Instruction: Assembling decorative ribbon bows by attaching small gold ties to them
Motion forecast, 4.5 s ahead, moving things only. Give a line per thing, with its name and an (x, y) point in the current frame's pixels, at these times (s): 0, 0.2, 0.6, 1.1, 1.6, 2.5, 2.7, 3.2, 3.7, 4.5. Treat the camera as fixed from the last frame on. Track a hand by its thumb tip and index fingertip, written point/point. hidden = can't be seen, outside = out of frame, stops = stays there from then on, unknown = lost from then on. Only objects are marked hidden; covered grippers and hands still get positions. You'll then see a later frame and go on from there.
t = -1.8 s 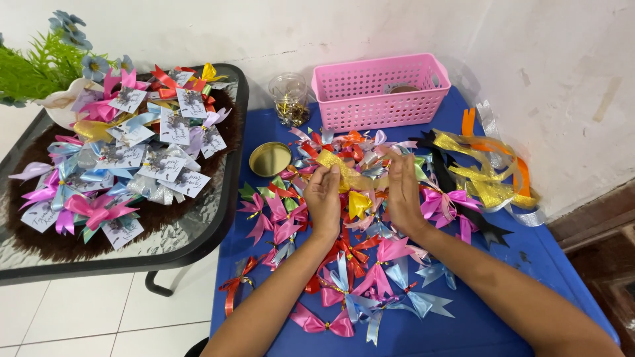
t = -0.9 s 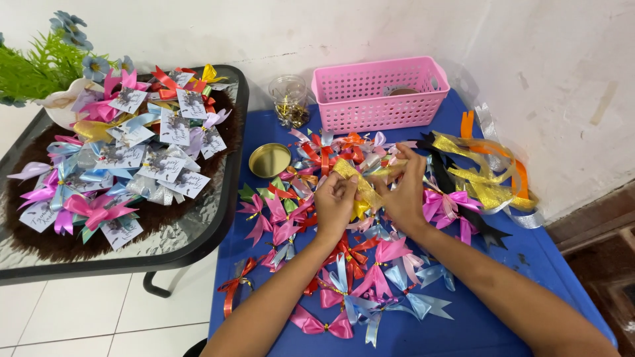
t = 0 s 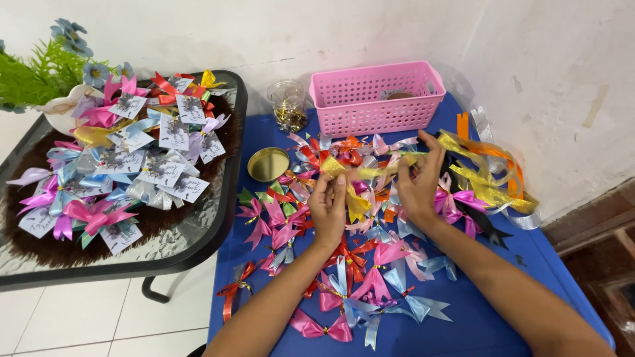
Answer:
sheer gold ribbon: (361, 172) (360, 175) (351, 166) (347, 166) (353, 164) (358, 168) (359, 169) (361, 173) (360, 175) (366, 177)
left hand: (342, 176)/(347, 179) (359, 182)/(356, 185) (344, 177)/(344, 181) (346, 176)/(345, 173) (351, 174)/(349, 174) (363, 179)/(358, 175) (365, 183)/(362, 178) (364, 181)/(357, 174) stops
right hand: (405, 161)/(421, 131) (397, 154)/(421, 125) (356, 191)/(353, 193) (368, 176)/(373, 160) (375, 173)/(380, 148) (369, 181)/(372, 143) (373, 170)/(371, 140) (373, 175)/(371, 156) (374, 174)/(366, 163) (371, 186)/(368, 157)

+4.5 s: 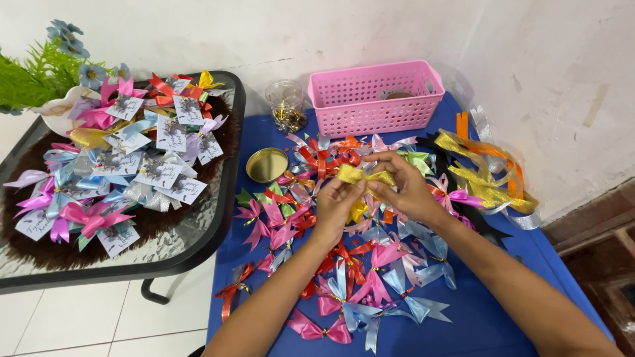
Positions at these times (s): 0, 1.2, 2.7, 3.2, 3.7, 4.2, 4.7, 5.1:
right hand: (369, 186)/(366, 157) (362, 181)/(365, 174) (371, 175)/(361, 174) (367, 184)/(367, 178) (373, 178)/(373, 178) (374, 181)/(376, 181) (375, 181)/(373, 179) (372, 186)/(370, 185)

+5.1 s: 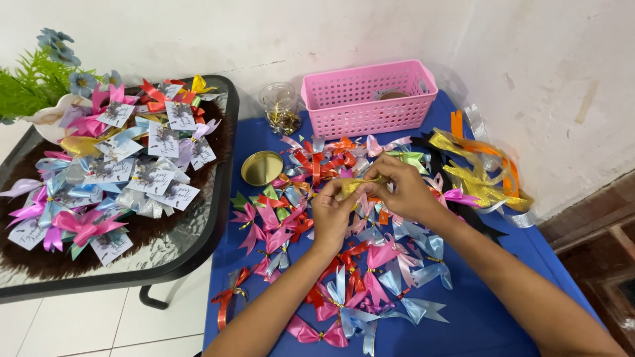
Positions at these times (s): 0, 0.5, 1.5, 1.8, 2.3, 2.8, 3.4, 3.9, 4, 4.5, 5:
sheer gold ribbon: (356, 184) (357, 182) (351, 182) (353, 182) (363, 186) (370, 189) (345, 178) stops
small gold twist tie: (369, 180) (366, 181) (362, 182) (365, 182) (364, 185) (373, 183) (347, 178) stops
left hand: (363, 187)/(356, 182) (362, 184)/(357, 177) (359, 185)/(355, 179) (361, 189)/(356, 182) (359, 185)/(359, 185) (368, 188)/(367, 186) (345, 178)/(344, 175) (342, 182)/(339, 176) stops
right hand: (366, 186)/(364, 185) (374, 174)/(375, 173) (368, 186)/(367, 186) (367, 186)/(375, 189) (383, 178)/(374, 173) (379, 176)/(376, 172) (364, 185)/(370, 156) (353, 194)/(360, 185) (353, 192)/(359, 184) (351, 196)/(356, 190) (350, 202)/(358, 184)

